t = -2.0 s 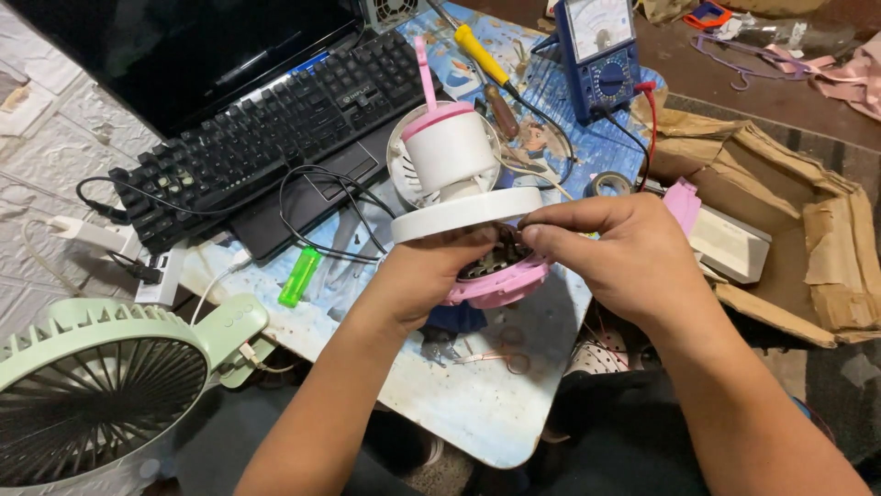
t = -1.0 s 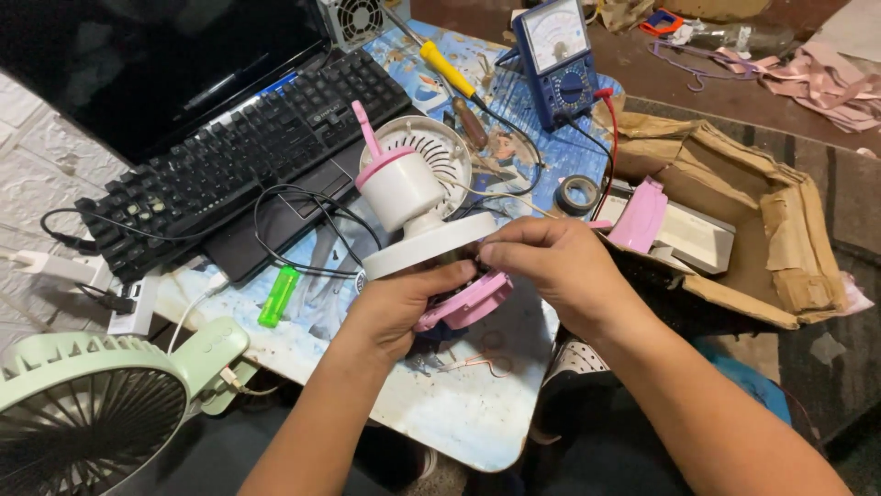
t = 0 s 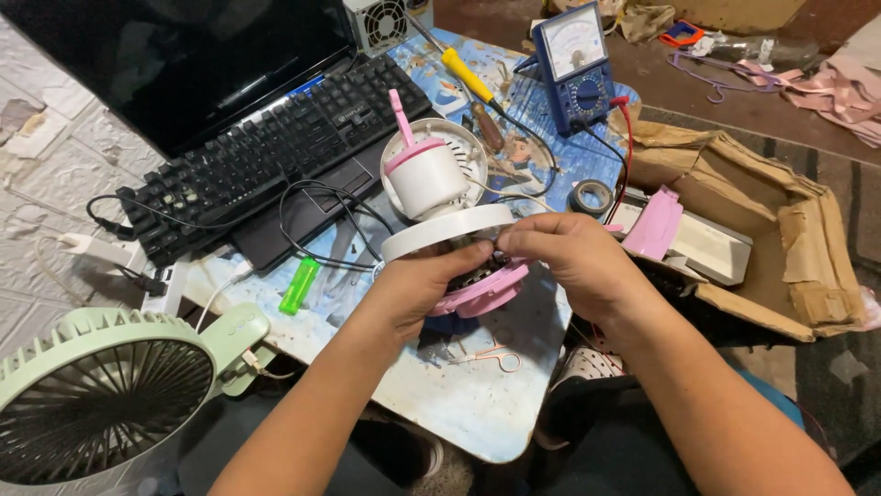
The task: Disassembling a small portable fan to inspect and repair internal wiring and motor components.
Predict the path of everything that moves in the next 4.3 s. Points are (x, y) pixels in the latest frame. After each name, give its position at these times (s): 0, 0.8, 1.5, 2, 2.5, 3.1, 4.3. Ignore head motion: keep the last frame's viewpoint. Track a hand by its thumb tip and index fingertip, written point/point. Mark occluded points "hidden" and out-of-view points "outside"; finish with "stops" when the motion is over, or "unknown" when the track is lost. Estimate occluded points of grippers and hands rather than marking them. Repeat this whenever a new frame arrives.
white and pink portable fan: (447, 226) (424, 236) (433, 239) (436, 235) (425, 225) (426, 221) (433, 224)
amber-handled screwdriver: (483, 120) (483, 120) (483, 120) (483, 120) (483, 120) (500, 109) (585, 188)
left hand: (498, 237)/(492, 232) (435, 287)/(437, 289) (438, 300)/(449, 282) (447, 283)/(457, 271) (429, 270)/(434, 263) (430, 264)/(435, 255) (444, 265)/(448, 255)
right hand: (497, 244)/(495, 239) (484, 261)/(480, 252) (474, 281)/(468, 279) (460, 281)/(457, 288) (525, 190)/(516, 207) (489, 102)/(518, 137) (641, 156)/(666, 123)

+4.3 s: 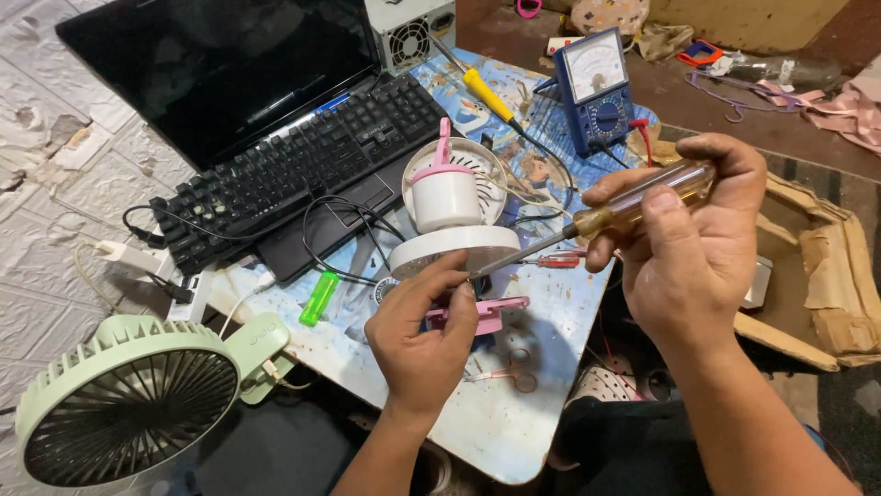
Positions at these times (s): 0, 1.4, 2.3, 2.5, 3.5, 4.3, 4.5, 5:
amber-handled screwdriver: (606, 218) (601, 235) (600, 245) (600, 247) (565, 268) (558, 271) (554, 275) (549, 285)
left hand: (463, 286)/(467, 276) (456, 287)/(466, 279) (454, 294)/(458, 274) (455, 295)/(452, 265) (457, 314)/(454, 276) (472, 318)/(458, 278) (494, 328)/(470, 303) (483, 328)/(476, 319)
right hand: (662, 187)/(687, 157) (649, 231)/(682, 183) (607, 252)/(673, 200) (606, 252)/(674, 202) (566, 284)/(630, 248) (555, 289)/(615, 250) (547, 292)/(609, 254) (567, 310)/(601, 259)

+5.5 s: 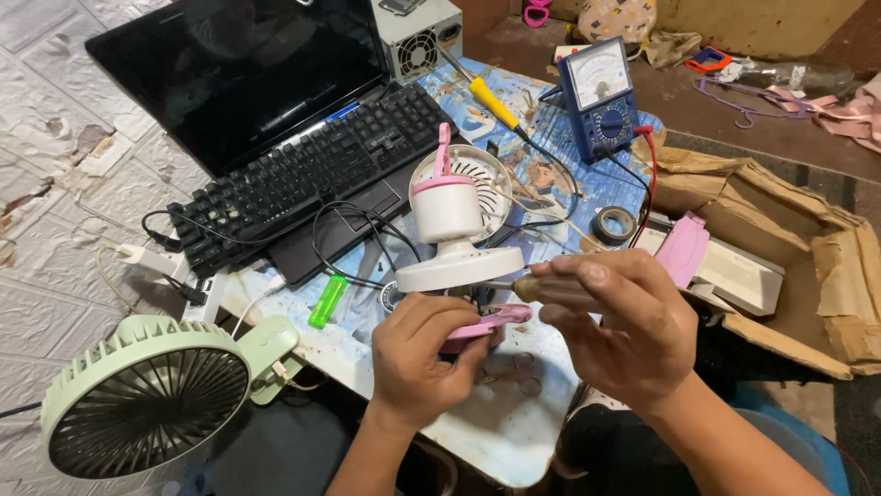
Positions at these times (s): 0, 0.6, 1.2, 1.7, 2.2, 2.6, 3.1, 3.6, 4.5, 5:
left hand: (488, 327)/(480, 319) (490, 328)/(480, 320) (496, 326)/(480, 319) (492, 333)/(482, 322) (495, 331)/(483, 322) (496, 327)/(480, 322) (493, 329)/(481, 323) (495, 336)/(485, 329) (435, 307)/(444, 324) (447, 290)/(460, 279)
right hand: (551, 312)/(590, 277) (573, 312)/(579, 271) (583, 306)/(584, 257) (556, 323)/(575, 275) (579, 316)/(575, 263) (578, 303)/(573, 256) (565, 309)/(572, 266) (552, 319)/(568, 272) (559, 304)/(573, 277) (556, 315)/(568, 299)

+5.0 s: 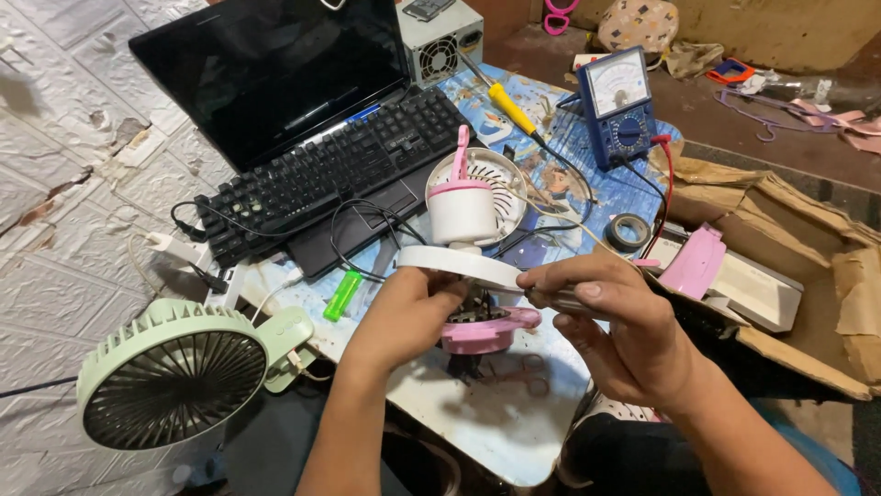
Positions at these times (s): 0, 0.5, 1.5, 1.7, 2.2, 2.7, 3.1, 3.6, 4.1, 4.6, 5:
white and pink portable fan: (464, 262) (475, 262) (463, 256) (476, 258) (480, 263) (482, 253) (490, 257) (479, 262) (508, 280) (510, 278) (508, 289)
amber-handled screwdriver: (549, 298) (555, 303) (566, 316) (585, 313) (589, 335) (585, 336) (596, 335) (665, 300) (592, 287) (608, 292) (603, 298)
left hand: (464, 288)/(477, 277) (472, 290)/(487, 276) (454, 286)/(458, 281) (456, 291)/(459, 295) (454, 305)/(458, 303) (468, 282)/(465, 286) (478, 281)/(478, 283) (480, 289)/(490, 268) (520, 296)/(519, 266) (522, 313)/(521, 280) (524, 310)/(532, 277)
right hand: (572, 313)/(587, 295) (572, 319)/(592, 297) (569, 344)/(571, 318) (599, 327)/(585, 308) (583, 351)/(586, 323) (576, 351)/(568, 314) (588, 353)/(584, 319) (664, 332)/(645, 271) (540, 338)/(559, 281) (581, 290)/(594, 277) (583, 310)/(580, 279)

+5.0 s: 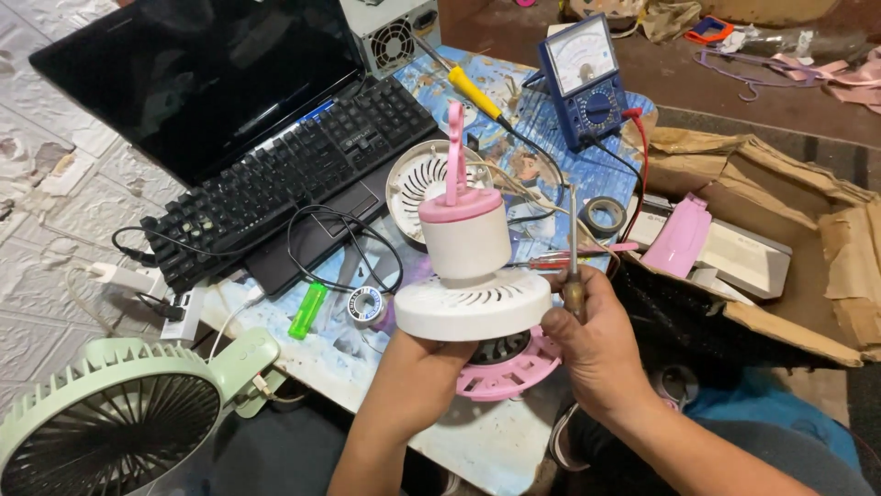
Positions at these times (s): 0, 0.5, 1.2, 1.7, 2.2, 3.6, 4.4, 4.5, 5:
white and pink portable fan: (472, 295) (442, 276) (431, 246) (416, 229) (404, 213) (432, 266) (439, 264) stops
amber-handled screwdriver: (574, 295) (578, 276) (571, 328) (544, 326) (542, 318) (548, 319) (557, 326) (559, 322) (558, 313)
left hand: (486, 319)/(495, 280) (457, 292)/(466, 283) (438, 264)/(456, 243) (414, 243)/(435, 245) (414, 220)/(432, 205) (431, 288)/(447, 287) (435, 291)/(441, 294) (432, 287)/(437, 292) (434, 278)/(438, 282)
right hand: (551, 312)/(551, 274) (565, 314)/(561, 247) (586, 361)/(584, 332) (562, 357)/(560, 321) (558, 352)/(558, 317) (568, 326)/(561, 313) (552, 367)/(552, 296) (580, 322)/(586, 294) (568, 339)/(582, 306)

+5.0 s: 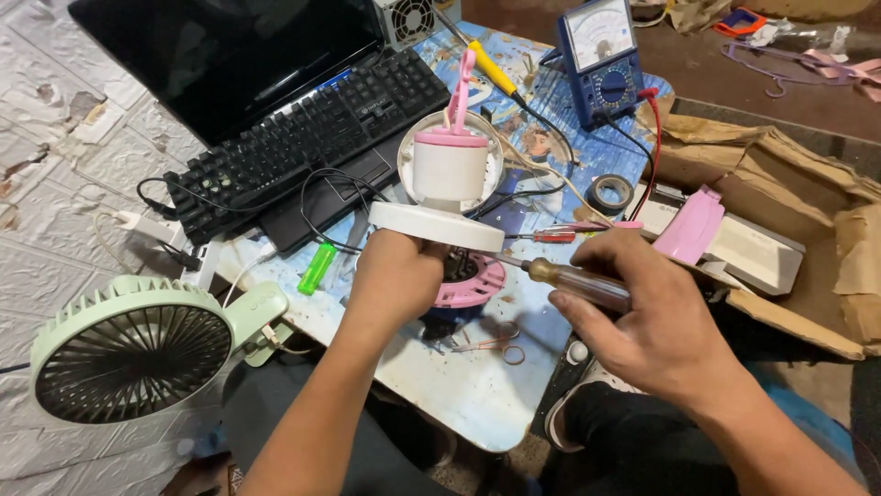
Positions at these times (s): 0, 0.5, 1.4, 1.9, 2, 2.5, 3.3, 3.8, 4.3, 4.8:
white and pink portable fan: (440, 220) (433, 216) (433, 216) (429, 213) (429, 212) (428, 213) (422, 211) (428, 220) (441, 219) (452, 232)
amber-handled screwdriver: (555, 274) (551, 267) (551, 269) (548, 263) (548, 264) (551, 266) (512, 265) hidden hidden hidden
left hand: (437, 239)/(442, 245) (434, 234)/(439, 238) (441, 234)/(442, 237) (438, 233)/(442, 224) (435, 237)/(438, 231) (431, 242)/(439, 231) (443, 242)/(436, 200) (446, 246)/(438, 202) (428, 249)/(433, 242) (435, 259)/(441, 248)
right hand: (562, 299)/(578, 269) (571, 289)/(592, 231) (562, 296)/(573, 226) (563, 278)/(563, 227) (551, 288)/(555, 235) (564, 270)/(543, 250) (525, 302)/(514, 275) (502, 259)/(481, 254) (491, 259)/(491, 230) (527, 238)/(490, 208)

